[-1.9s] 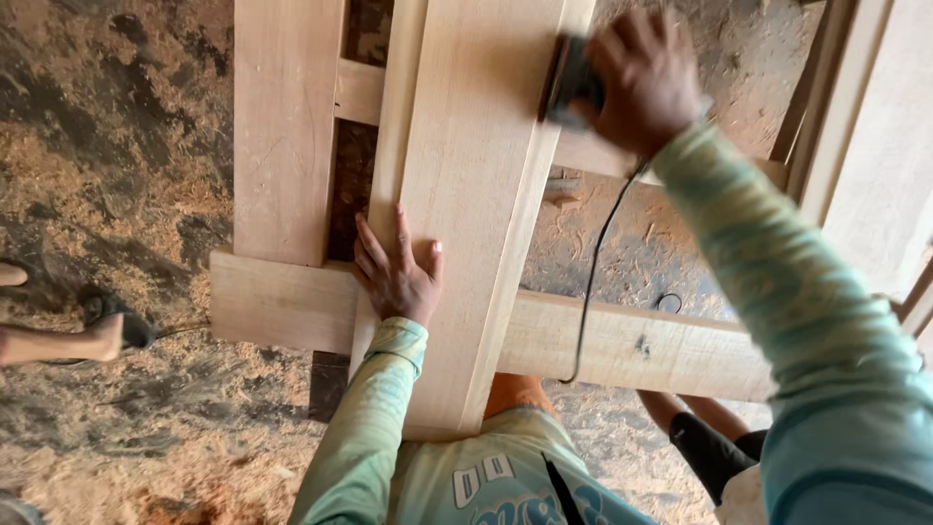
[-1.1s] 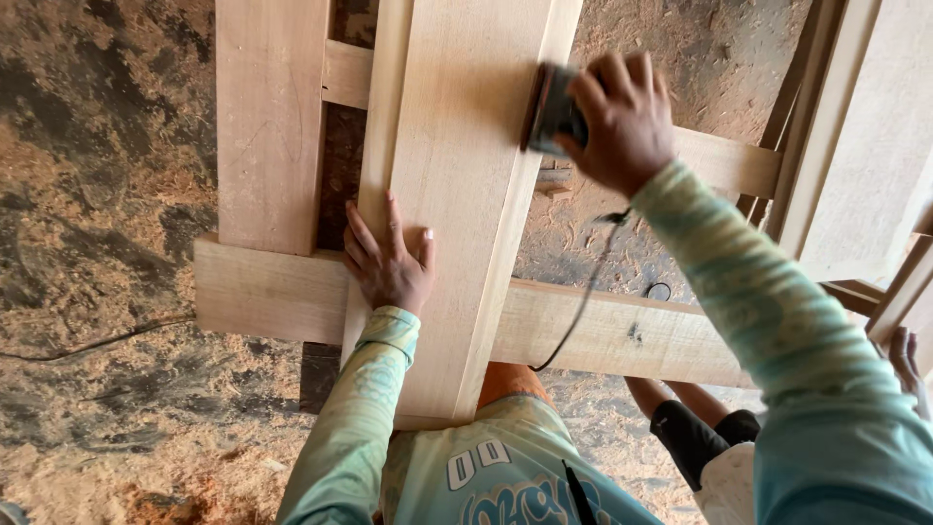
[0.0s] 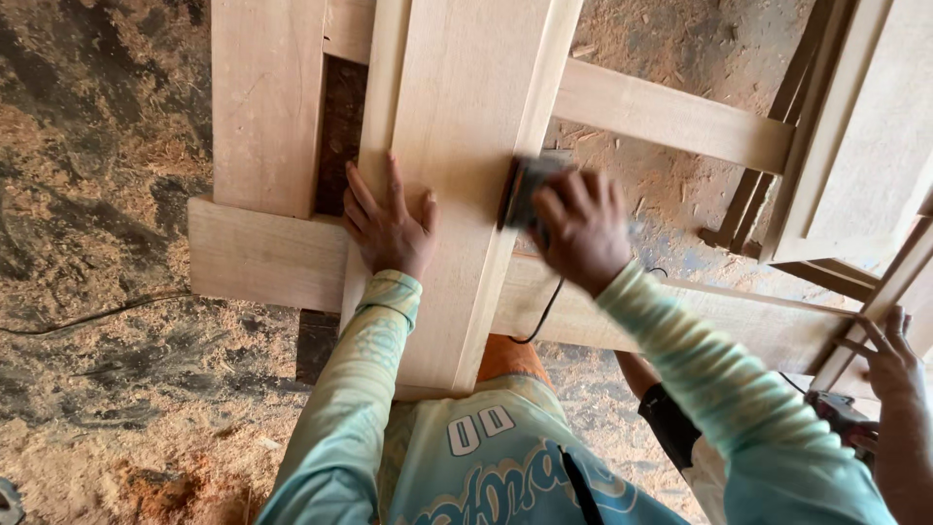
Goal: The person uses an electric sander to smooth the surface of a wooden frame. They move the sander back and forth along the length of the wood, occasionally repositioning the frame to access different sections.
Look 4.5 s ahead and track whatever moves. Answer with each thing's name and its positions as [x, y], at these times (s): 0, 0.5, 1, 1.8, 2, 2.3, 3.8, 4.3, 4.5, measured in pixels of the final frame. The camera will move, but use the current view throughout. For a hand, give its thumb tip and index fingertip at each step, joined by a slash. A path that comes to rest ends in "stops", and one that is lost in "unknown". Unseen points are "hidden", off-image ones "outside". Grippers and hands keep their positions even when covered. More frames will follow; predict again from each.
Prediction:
teal and black electric palm sander: [542, 197] [559, 147] [573, 63] [563, 137] [560, 158] [557, 181] [671, 392] [647, 386] [644, 383]
long bevelled wooden panel: [464, 117] [466, 122] [460, 119] [469, 98] [465, 126] [460, 187] [474, 183] [552, 185] [606, 177]
left hand: [430, 195]/[387, 155] [435, 201]/[390, 159] [432, 193]/[389, 152] [433, 190]/[389, 149] [437, 184]/[393, 143] [444, 186]/[398, 152] [429, 166]/[392, 139] [559, 209]/[558, 196] [620, 225]/[622, 207]
right hand: [531, 224]/[544, 200] [550, 170]/[568, 143] [562, 81]/[589, 33] unknown

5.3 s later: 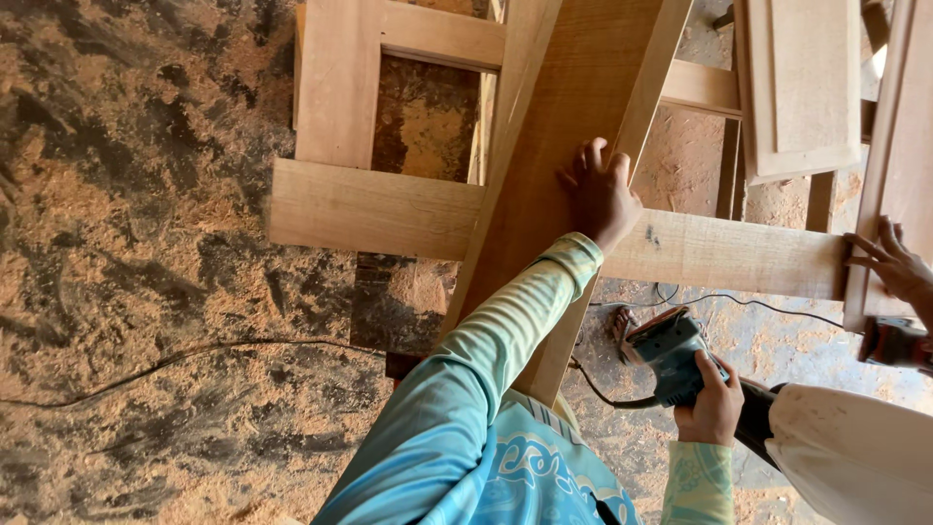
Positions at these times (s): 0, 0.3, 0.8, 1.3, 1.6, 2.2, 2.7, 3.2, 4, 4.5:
teal and black electric palm sander: [675, 357] [680, 360] [643, 383] [629, 376] [636, 387] [578, 346] [571, 282] [589, 133] [634, 198] [591, 225]
long bevelled wooden panel: [576, 146] [581, 134] [556, 180] [585, 231] [548, 217] [506, 232] [499, 192] [508, 145] [542, 103] [542, 103]
left hand: [628, 194]/[622, 164] [621, 192]/[626, 167] [529, 200]/[521, 170] [473, 308]/[459, 315] [461, 319]/[447, 324] [468, 264]/[441, 244] [486, 223]/[455, 188] [484, 221]/[455, 188] [598, 244]/[588, 174] [604, 254]/[596, 200]
right hand: [703, 354]/[704, 350] [714, 357]/[714, 355] [668, 393]/[673, 383] [648, 384]/[653, 375] [661, 392]/[664, 386] [584, 363]/[585, 329] [570, 302]/[565, 262] [585, 157]/[592, 101] [608, 224]/[635, 178] [585, 245]/[596, 196]

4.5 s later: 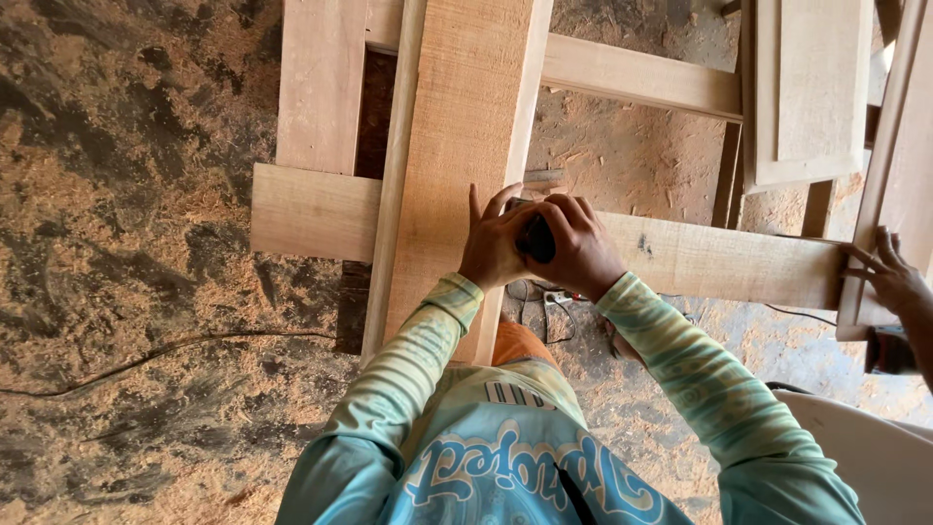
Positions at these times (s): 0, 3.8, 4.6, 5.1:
teal and black electric palm sander: [535, 233] outside [532, 150] [549, 26]
long bevelled wooden panel: [464, 124] [463, 66] [454, 105] [446, 68]
left hand: [551, 263]/[543, 209] [472, 183]/[438, 139] [443, 138]/[380, 103] [445, 138]/[385, 94]
right hand: [526, 252]/[535, 205] outside [523, 172]/[534, 113] [550, 45]/outside

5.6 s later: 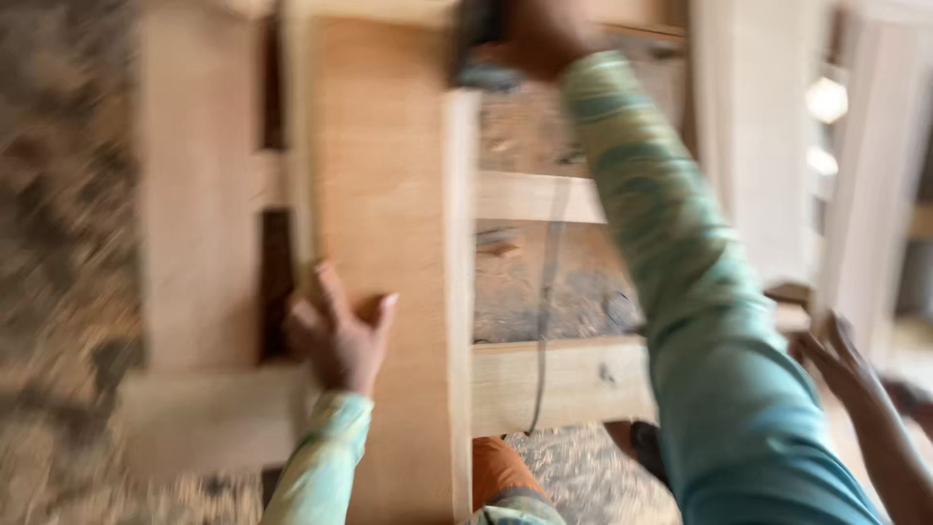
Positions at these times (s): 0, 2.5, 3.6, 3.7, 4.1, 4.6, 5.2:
teal and black electric palm sander: [488, 41] [531, 208] [536, 154] [537, 148] [544, 334] [544, 331] [544, 294]
long bevelled wooden panel: [386, 248] [435, 249] [446, 240] [446, 249] [449, 257] stops
left hand: [391, 296]/[319, 263] [436, 291]/[369, 263] [445, 284]/[378, 257] stops
right hand: [480, 50]/[495, 3] [535, 227]/[541, 173] unknown

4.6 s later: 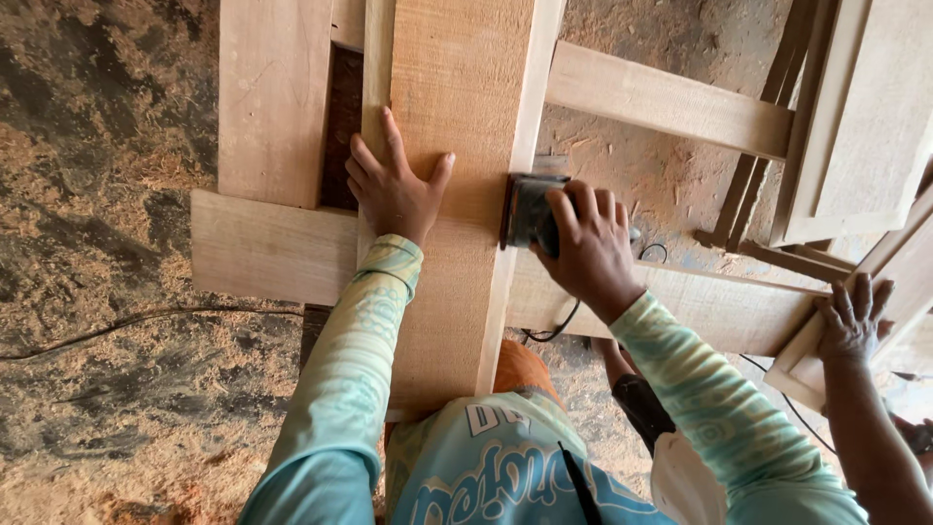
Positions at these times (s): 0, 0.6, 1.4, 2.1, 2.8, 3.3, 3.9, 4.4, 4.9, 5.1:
teal and black electric palm sander: [539, 213] [547, 176] [535, 241] [533, 275] [538, 260] [547, 243] [547, 223] [593, 218] [616, 208] [594, 196]
long bevelled wooden panel: [452, 124] [453, 123] [445, 126] [447, 167] [447, 197] [445, 185] [446, 174] [459, 155] [483, 104] [475, 94]
left hand: [448, 158]/[381, 111] [449, 158]/[381, 110] [446, 157]/[377, 113] [443, 146]/[371, 105] [440, 224]/[392, 186] [441, 221]/[388, 180] [441, 220]/[389, 176] [431, 174]/[359, 139] [439, 67]/[387, 56] [432, 29]/[376, 25]
right hand: [537, 242]/[555, 188] [547, 203]/[566, 148] [530, 269]/[544, 223] [523, 299]/[538, 259] [530, 278]/[545, 239] [547, 263]/[560, 221] [544, 249]/[558, 202] [596, 240]/[624, 185] [614, 235]/[650, 180] [592, 223]/[618, 168]

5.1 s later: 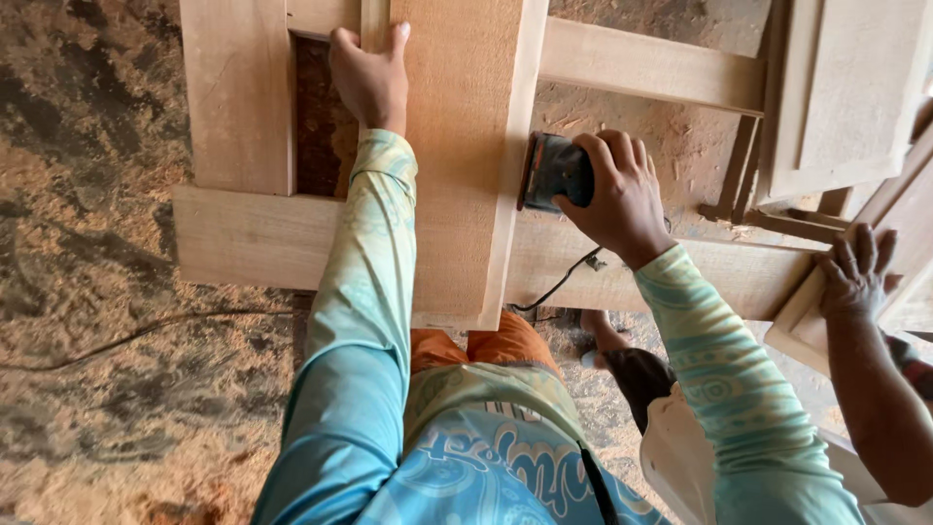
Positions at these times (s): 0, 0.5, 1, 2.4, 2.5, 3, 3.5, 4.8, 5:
teal and black electric palm sander: [561, 174] [535, 133] [525, 205] [514, 272] [504, 306] [503, 310] [526, 204] [520, 199] [517, 237]
long bevelled wooden panel: [449, 88] [449, 90] [446, 100] [439, 111] [440, 113] [440, 139] [439, 144] [440, 154] [442, 153]
left hand: [400, 29]/[350, 31] [418, 118]/[350, 86] [416, 118]/[346, 86] [413, 101]/[340, 71] [414, 102]/[342, 72] [413, 103]/[343, 77] [414, 103]/[347, 79] [413, 103]/[363, 97] [411, 102]/[355, 89]
right hand: [563, 200]/[580, 143] [537, 159]/[553, 106] [524, 227]/[536, 179] [496, 290]/[507, 257] [489, 328]/[500, 294] [497, 332]/[507, 298] [525, 237]/[536, 193] [521, 223]/[531, 181] [512, 259]/[524, 224]

